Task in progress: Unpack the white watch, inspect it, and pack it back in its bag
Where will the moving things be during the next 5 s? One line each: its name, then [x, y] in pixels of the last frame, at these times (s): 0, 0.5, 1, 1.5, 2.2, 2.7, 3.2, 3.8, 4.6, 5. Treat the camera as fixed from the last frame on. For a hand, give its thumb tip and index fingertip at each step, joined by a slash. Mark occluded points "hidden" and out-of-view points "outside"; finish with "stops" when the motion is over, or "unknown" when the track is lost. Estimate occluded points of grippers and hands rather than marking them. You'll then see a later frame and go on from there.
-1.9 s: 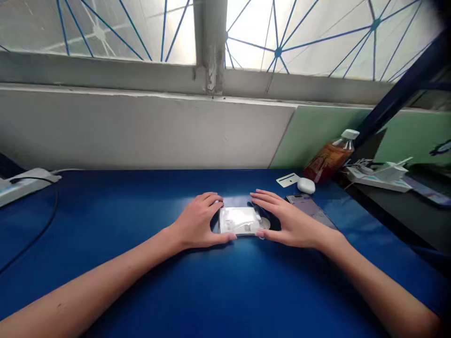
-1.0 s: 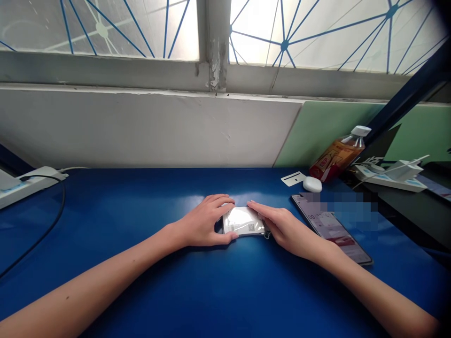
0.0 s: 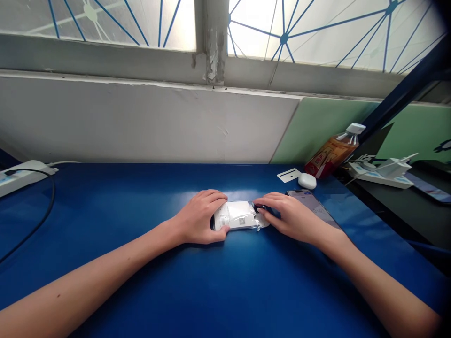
white wristwatch: hidden hidden hidden hidden [255, 211] [259, 209] [264, 194] [268, 184] [265, 180] [241, 184]
clear plastic bag with white card and round tag: [237, 216] [235, 215] [233, 214] [234, 210] [233, 213] [232, 212] [232, 209] [228, 203] stops
left hand: [227, 229]/[232, 204] [232, 231]/[233, 202] [231, 227]/[234, 202] [230, 221]/[230, 200] [230, 226]/[232, 202] [230, 224]/[230, 201] [230, 221]/[229, 201] [229, 208]/[229, 166] [256, 210]/[264, 226] [253, 203]/[263, 219]
right hand: [263, 210]/[252, 204] [256, 223]/[250, 208] [254, 217]/[249, 211] [257, 213]/[254, 208] [254, 217]/[252, 208] [258, 217]/[257, 204] [269, 198]/[261, 190] [277, 191]/[268, 178] [255, 167]/[256, 184] [248, 154]/[221, 166]

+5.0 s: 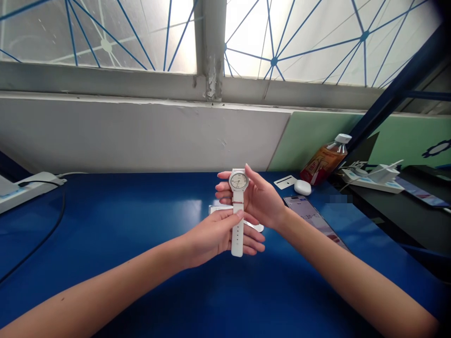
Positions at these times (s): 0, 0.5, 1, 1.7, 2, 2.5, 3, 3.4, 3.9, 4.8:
left hand: [250, 210]/[259, 225] [244, 207]/[256, 225] [243, 206]/[258, 221] [240, 205]/[251, 217] [242, 205]/[252, 222] [247, 211]/[259, 224] [249, 213]/[261, 227] [250, 216]/[264, 236] [246, 208]/[249, 199] [245, 207]/[254, 221]
right hand: [245, 165]/[221, 176] [237, 169]/[214, 178] [241, 171]/[216, 178] [245, 169]/[218, 174] [242, 169]/[219, 176] [239, 165]/[229, 175] [233, 178]/[219, 177] [239, 171]/[223, 171] [245, 164]/[242, 163] [248, 160]/[217, 174]

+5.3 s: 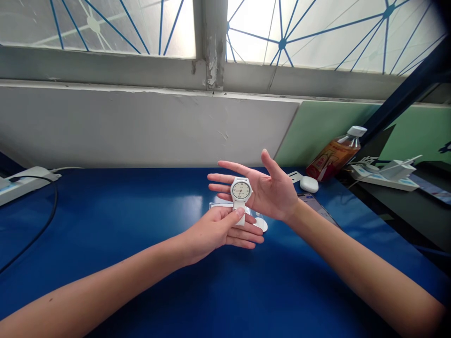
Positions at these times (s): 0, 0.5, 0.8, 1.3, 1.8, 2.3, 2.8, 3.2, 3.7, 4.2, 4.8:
white wristwatch: [241, 194] [241, 194] [232, 186] [244, 210] [265, 208] [255, 210] [250, 210] [247, 211] hidden hidden hidden
clear plastic bag with white card and round tag: [228, 207] [228, 207] [228, 207] [242, 223] [237, 218] stops
left hand: [248, 207]/[259, 224] [248, 205]/[259, 221] [233, 200]/[237, 199] [239, 227]/[242, 202] [239, 229]/[239, 208] [239, 227]/[239, 207] [239, 226]/[239, 208] [239, 227]/[240, 209] [239, 227]/[238, 208] [238, 231]/[236, 205] [238, 231]/[236, 205]
right hand: [260, 150]/[220, 163] [246, 159]/[219, 173] [254, 183]/[249, 165] [255, 215]/[249, 207] [275, 204]/[267, 204] [261, 212]/[252, 209] [260, 214]/[250, 208] [260, 221]/[247, 218] [263, 218]/[249, 207] [256, 223]/[243, 202] [255, 221]/[248, 209]

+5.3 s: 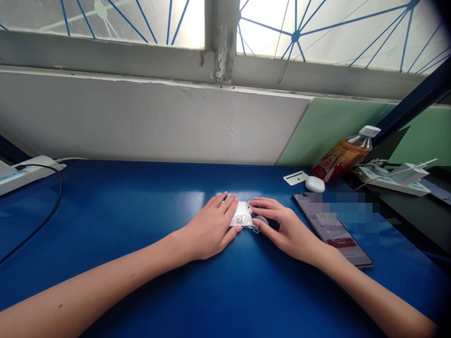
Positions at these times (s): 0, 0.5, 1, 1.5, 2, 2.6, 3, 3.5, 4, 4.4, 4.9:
white wristwatch: hidden hidden hidden hidden [258, 210] [261, 211] [254, 216] [247, 218] stops
clear plastic bag with white card and round tag: [240, 214] [239, 215] [239, 214] [241, 214] [247, 214] [258, 218] [253, 226] [247, 225] stops
left hand: [242, 229]/[241, 203] [242, 228]/[241, 203] [242, 228]/[241, 205] [244, 228]/[244, 204] [244, 226]/[249, 204] [247, 242]/[243, 186] [245, 254]/[247, 196] [246, 253]/[241, 200] [239, 255]/[239, 197] stops
right hand: [256, 221]/[247, 212] [256, 223]/[243, 214] [255, 228]/[245, 226] [267, 211]/[250, 204] [270, 209]/[260, 207] [273, 194]/[265, 195] [264, 203]/[256, 197] [264, 252]/[253, 198] unknown

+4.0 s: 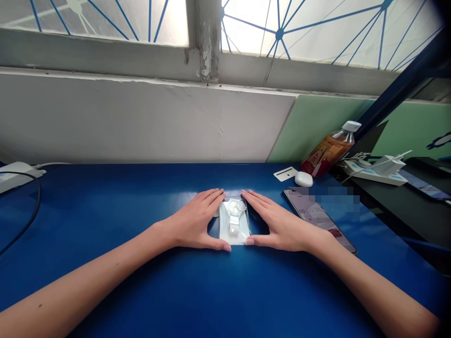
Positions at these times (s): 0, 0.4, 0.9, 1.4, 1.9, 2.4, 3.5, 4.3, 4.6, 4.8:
clear plastic bag with white card and round tag: [234, 222] [234, 222] [234, 222] [234, 220] [231, 215] [232, 214] [228, 213] [230, 211] [226, 212] [226, 211]
left hand: [228, 253]/[229, 196] [232, 253]/[230, 197] [231, 253]/[229, 197] [229, 240]/[230, 194] [228, 236]/[229, 200] [226, 233]/[226, 198] [215, 233]/[214, 195] [212, 222]/[220, 206] [214, 230]/[218, 191] [213, 227]/[220, 194]

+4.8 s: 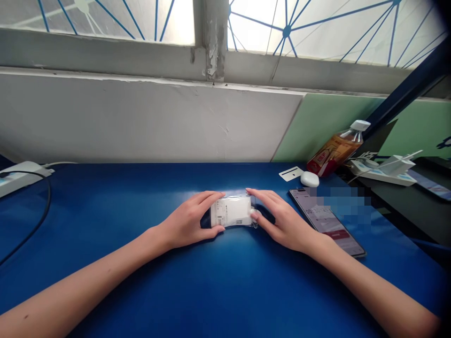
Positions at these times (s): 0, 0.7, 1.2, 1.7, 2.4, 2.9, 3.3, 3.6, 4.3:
right hand: [254, 215]/[246, 190] [252, 232]/[247, 195] [250, 225]/[247, 193] [240, 215]/[238, 192] [252, 213]/[238, 195] [250, 209]/[235, 199] [251, 209]/[236, 200] [255, 208]/[238, 199] [251, 212]/[239, 199]

